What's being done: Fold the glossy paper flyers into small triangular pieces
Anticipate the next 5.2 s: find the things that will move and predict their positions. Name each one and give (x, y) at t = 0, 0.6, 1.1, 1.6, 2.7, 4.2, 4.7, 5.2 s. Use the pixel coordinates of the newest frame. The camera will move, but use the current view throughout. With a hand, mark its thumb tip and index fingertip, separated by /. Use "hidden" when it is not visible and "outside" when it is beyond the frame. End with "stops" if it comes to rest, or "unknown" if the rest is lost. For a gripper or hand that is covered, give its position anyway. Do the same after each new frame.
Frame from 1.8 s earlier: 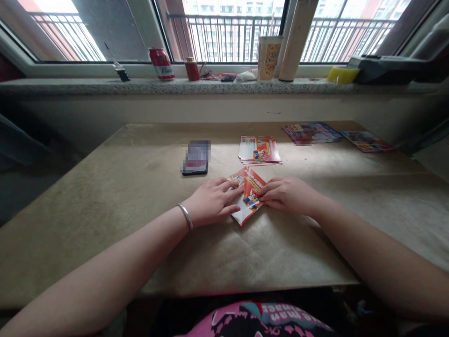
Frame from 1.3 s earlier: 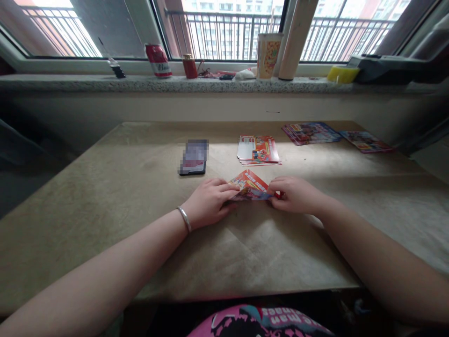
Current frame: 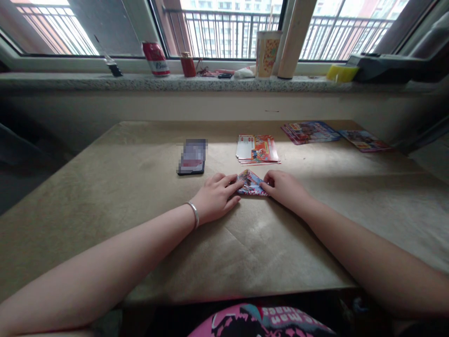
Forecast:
colorful glossy square flyer: (250, 184) (249, 184) (242, 185) (243, 181) (246, 186) (243, 185) (246, 191) (246, 194)
left hand: (239, 197)/(244, 183) (244, 195)/(246, 182) (226, 193)/(232, 176) (227, 186)/(231, 175) (238, 177)/(241, 173) (232, 177)/(239, 169) (237, 184)/(244, 176) (240, 184)/(243, 179)
right hand: (262, 184)/(266, 187) (254, 182)/(256, 180) (250, 181)/(251, 176) (249, 179)/(251, 173) (248, 177)/(250, 172) (249, 178)/(245, 169) (247, 178)/(248, 176) (246, 179)/(246, 177)

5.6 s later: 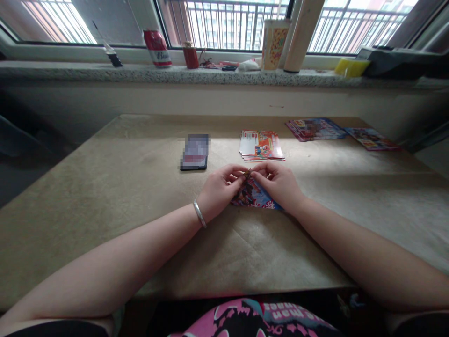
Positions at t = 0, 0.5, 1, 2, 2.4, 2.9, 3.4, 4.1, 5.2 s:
colorful glossy square flyer: (253, 192) (251, 188) (251, 189) (255, 197) (255, 197) (253, 194) (243, 182) (249, 190) (252, 200)
left hand: (246, 180)/(248, 173) (245, 177)/(248, 170) (244, 177)/(246, 173) (248, 182)/(249, 178) (245, 181)/(247, 178) (245, 180)/(244, 177) (235, 170)/(233, 166) (242, 177)/(242, 175) (242, 184)/(244, 183)

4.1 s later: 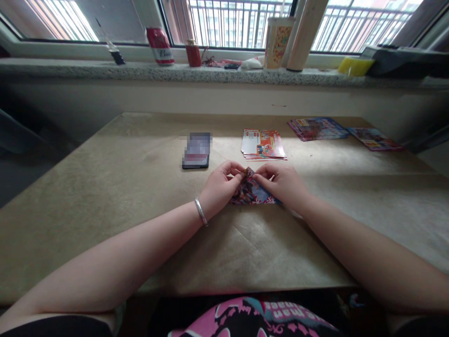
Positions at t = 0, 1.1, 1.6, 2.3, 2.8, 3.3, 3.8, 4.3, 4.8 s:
colorful glossy square flyer: (251, 189) (254, 199) (258, 185) (256, 179) (254, 178) (250, 174) (253, 175) (253, 176) (256, 178)
left hand: (244, 176)/(244, 174) (244, 182)/(246, 182) (250, 191)/(251, 188) (247, 193)/(251, 188) (245, 198)/(252, 192) stops
right hand: (255, 177)/(256, 181) (250, 176)/(251, 178) (249, 168)/(251, 171) (250, 161)/(250, 163) (250, 162)/(250, 165) (256, 186)/(256, 187) (263, 190)/(254, 191) (266, 189)/(261, 193) (286, 188)/(279, 193)

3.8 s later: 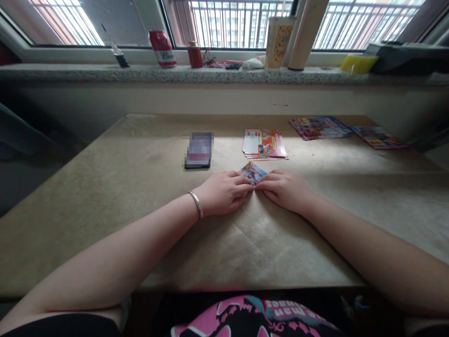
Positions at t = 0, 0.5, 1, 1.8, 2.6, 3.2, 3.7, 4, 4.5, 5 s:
left hand: (246, 199)/(254, 190) (247, 197)/(254, 191) (247, 198)/(254, 191) (247, 198)/(255, 191) (246, 199)/(254, 190) (232, 194)/(227, 195) (220, 190)/(210, 195) (223, 188)/(210, 193) (247, 188)/(247, 186) (250, 189)/(246, 186)
right hand: (263, 189)/(255, 191) (266, 188)/(261, 192) (287, 188)/(279, 192) (298, 186)/(292, 190) (268, 192)/(260, 193) (269, 192)/(261, 194) (269, 192)/(261, 194) (268, 191)/(261, 193) (260, 188)/(256, 185) (259, 189)/(256, 186)

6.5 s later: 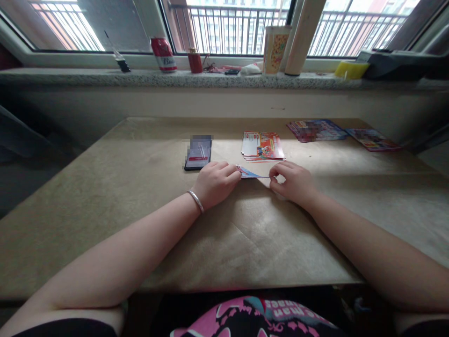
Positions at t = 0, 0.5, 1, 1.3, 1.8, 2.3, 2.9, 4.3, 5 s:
left hand: (239, 178)/(236, 179) (239, 175)/(233, 178) (248, 180)/(248, 180) (247, 180)/(244, 183) (243, 183)/(242, 183) (238, 181)/(237, 181) (230, 178)/(229, 178) (239, 188)/(239, 177) (237, 188)/(241, 172)
right hand: (274, 179)/(272, 179) (280, 170)/(278, 170) (257, 182)/(257, 183) (257, 185)/(257, 186) (258, 185)/(258, 187) (263, 183)/(263, 186) (268, 182)/(269, 185) (268, 189)/(265, 192) (269, 184)/(262, 167)

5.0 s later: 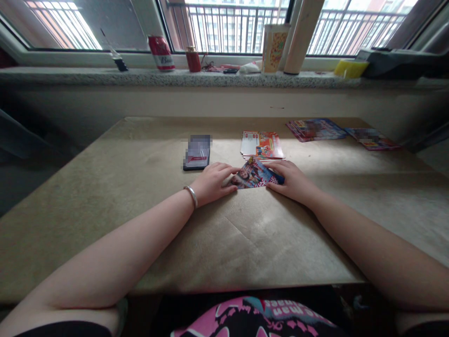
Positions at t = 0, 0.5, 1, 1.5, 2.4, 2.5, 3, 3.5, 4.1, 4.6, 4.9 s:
colorful glossy square flyer: (253, 175) (256, 174) (256, 172) (256, 173) (254, 189) (254, 189) (254, 189) (254, 184) (260, 180) stops
left hand: (236, 188)/(240, 172) (235, 185)/(239, 170) (235, 181)/(241, 177) (230, 179)/(237, 179) (241, 188)/(245, 186) (241, 190)/(246, 187) (227, 186)/(230, 186) (230, 187)/(233, 185) (234, 202)/(245, 191) (235, 199)/(245, 192) (236, 203)/(246, 191)
right hand: (268, 184)/(261, 167) (275, 175)/(268, 159) (276, 171)/(271, 168) (278, 179)/(273, 180) (263, 195)/(253, 187) (262, 196)/(251, 188) (270, 189)/(262, 190) (268, 195)/(264, 187) (267, 206)/(256, 181) (274, 198)/(266, 199) (273, 197)/(266, 201)

